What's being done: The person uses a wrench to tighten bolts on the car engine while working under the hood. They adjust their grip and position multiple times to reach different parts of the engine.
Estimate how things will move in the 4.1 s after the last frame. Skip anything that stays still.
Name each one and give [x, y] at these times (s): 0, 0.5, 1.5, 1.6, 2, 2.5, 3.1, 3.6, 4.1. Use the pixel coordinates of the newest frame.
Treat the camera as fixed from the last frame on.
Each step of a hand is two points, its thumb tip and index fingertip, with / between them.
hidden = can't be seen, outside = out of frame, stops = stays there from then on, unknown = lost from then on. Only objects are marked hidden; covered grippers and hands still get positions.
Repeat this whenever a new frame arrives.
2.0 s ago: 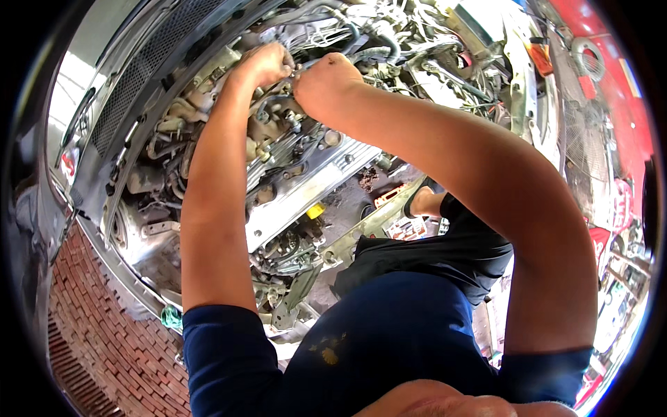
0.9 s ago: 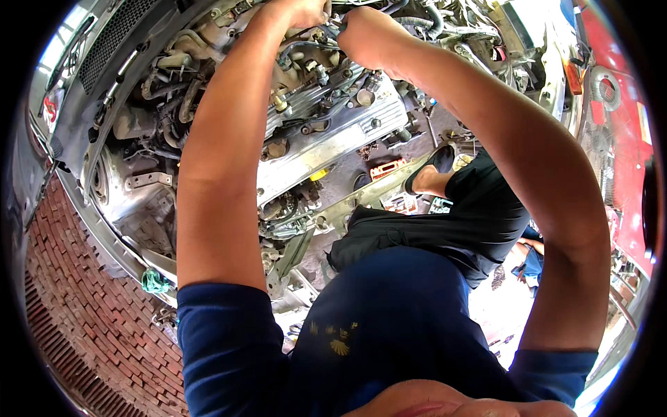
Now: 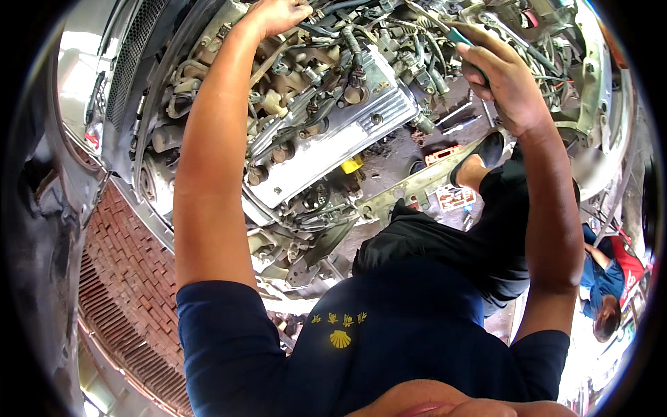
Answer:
teal and black handled driver tool: [454, 35] [427, 33] [325, 35] [326, 36] [323, 38] [309, 35] [303, 28] [309, 31] hidden
left hand: [305, 12]/[304, 16] [299, 17]/[306, 16] [304, 20]/[315, 12] [304, 21]/[316, 12] [306, 20]/[319, 11] [301, 20]/[313, 11] stops
right hand: [460, 44]/[448, 27] [429, 50]/[427, 27] [330, 56]/[350, 49] [328, 54]/[350, 49] [326, 54]/[346, 50] [308, 62]/[328, 59] [297, 60]/[322, 53] [304, 53]/[327, 57] [322, 70]/[323, 63]

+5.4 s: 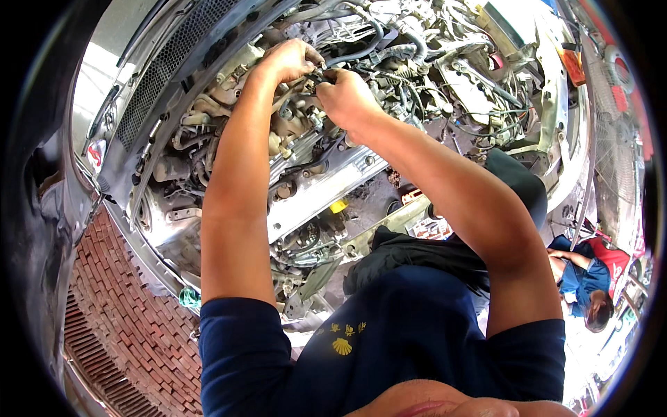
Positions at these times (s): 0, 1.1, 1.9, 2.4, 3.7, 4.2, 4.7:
teal and black handled driver tool: [326, 74] [333, 75] [333, 73] [333, 74] [333, 74] [339, 74] [348, 76]
right hand: [319, 92]/[324, 85] [359, 95]/[348, 86] [360, 94]/[348, 84] [360, 94]/[345, 78] [356, 94]/[347, 84] [339, 86]/[335, 72] [350, 85]/[341, 70]

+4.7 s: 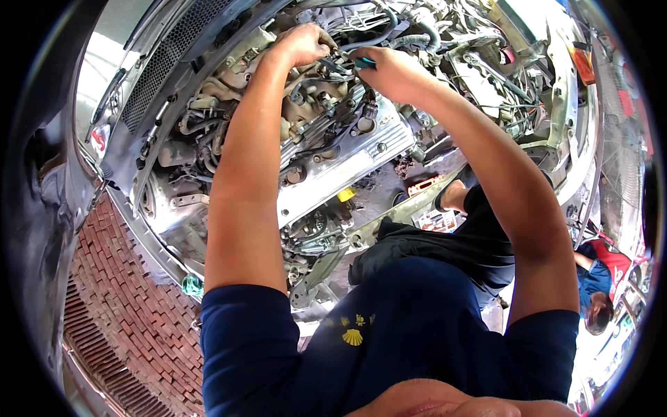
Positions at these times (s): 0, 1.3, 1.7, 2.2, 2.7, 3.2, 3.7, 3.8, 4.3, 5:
teal and black handled driver tool: [361, 63] [413, 138] [391, 141] [408, 120] [414, 115] [416, 114] [415, 110] [416, 110] [401, 119] [402, 113]
left hand: [324, 51]/[329, 46] [317, 56]/[312, 52] [312, 65]/[301, 62] [307, 66]/[297, 61] [304, 70]/[298, 63] [314, 71]/[300, 62] [311, 73]/[297, 62] [312, 70]/[299, 60] [318, 68]/[307, 58] [322, 67]/[304, 61]
right hand: [363, 72]/[354, 57] [415, 151]/[416, 135] [396, 160]/[399, 141] [414, 139]/[416, 124] [420, 130]/[419, 117] [420, 127]/[420, 111] [419, 123]/[420, 112] [419, 121]/[419, 110] [404, 135]/[407, 117] [406, 129]/[407, 110]

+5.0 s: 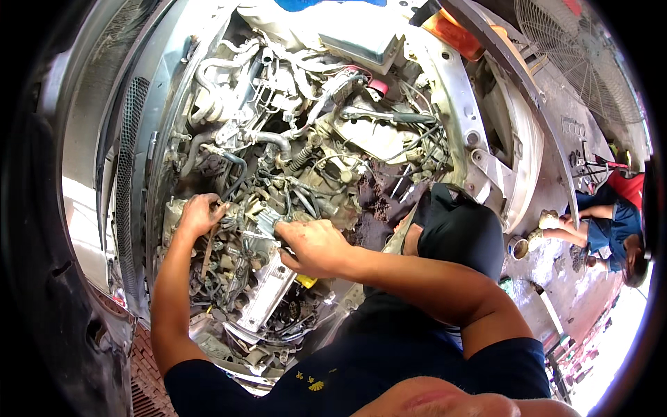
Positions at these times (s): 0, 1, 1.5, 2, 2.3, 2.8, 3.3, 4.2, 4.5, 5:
teal and black handled driver tool: [277, 239] [280, 235] [279, 233] [281, 232] [284, 233] [288, 233] [292, 234] [291, 235] [291, 235] [288, 228]
left hand: [227, 205]/[216, 202] [220, 204]/[217, 197] [222, 203]/[216, 199] [226, 201]/[215, 198] [225, 200]/[218, 193] [227, 201]/[221, 192] [226, 201]/[222, 189] [219, 200]/[220, 189] [218, 197]/[220, 191] [216, 193]/[215, 192]
right hand: [283, 253]/[284, 231] [285, 248]/[285, 228] [284, 246]/[286, 227] [284, 246]/[285, 227] [290, 241]/[290, 227] [292, 242]/[290, 224] [294, 243]/[292, 227] [294, 245]/[292, 228] [293, 243]/[292, 228] [290, 233]/[293, 219]

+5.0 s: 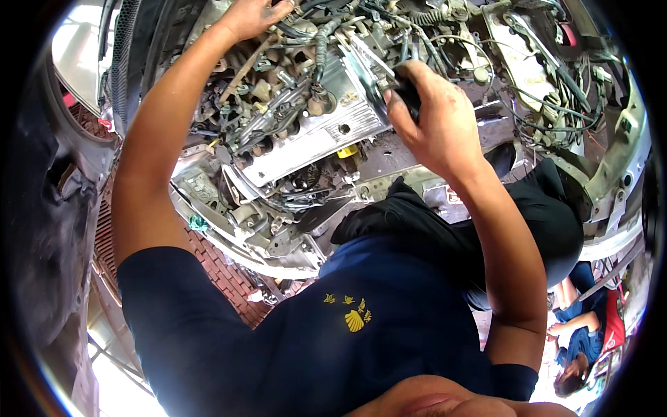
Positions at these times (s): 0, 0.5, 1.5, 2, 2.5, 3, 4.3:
teal and black handled driver tool: [392, 87] [389, 80] [382, 76] stops
left hand: [291, 4]/[289, 4] [294, 7]/[276, 7] [290, 12]/[287, 3] [286, 17]/[286, 5] stops
right hand: [392, 95]/[405, 80] [388, 94]/[405, 80] [382, 96]/[396, 80] [380, 98]/[392, 79] stops

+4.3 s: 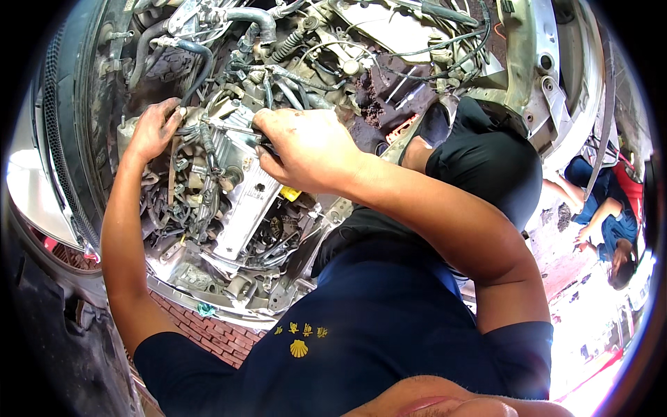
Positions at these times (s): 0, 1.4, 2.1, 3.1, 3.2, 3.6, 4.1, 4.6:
teal and black handled driver tool: [258, 136] [256, 142] [254, 140] [252, 141] [254, 141] [255, 139] outside [347, 56]
left hand: [178, 113]/[175, 100] [186, 112]/[177, 107] [189, 108]/[178, 106] [189, 107]/[177, 105] [189, 106]/[176, 105] [180, 102]/[175, 102] [182, 94]/[173, 96] [186, 92]/[175, 91]
right hand: [261, 155]/[270, 130] [262, 158]/[270, 132] [264, 161]/[265, 134] [260, 164]/[264, 135] [261, 162]/[265, 134] [264, 158]/[264, 129] outside [343, 33]/[340, 44]

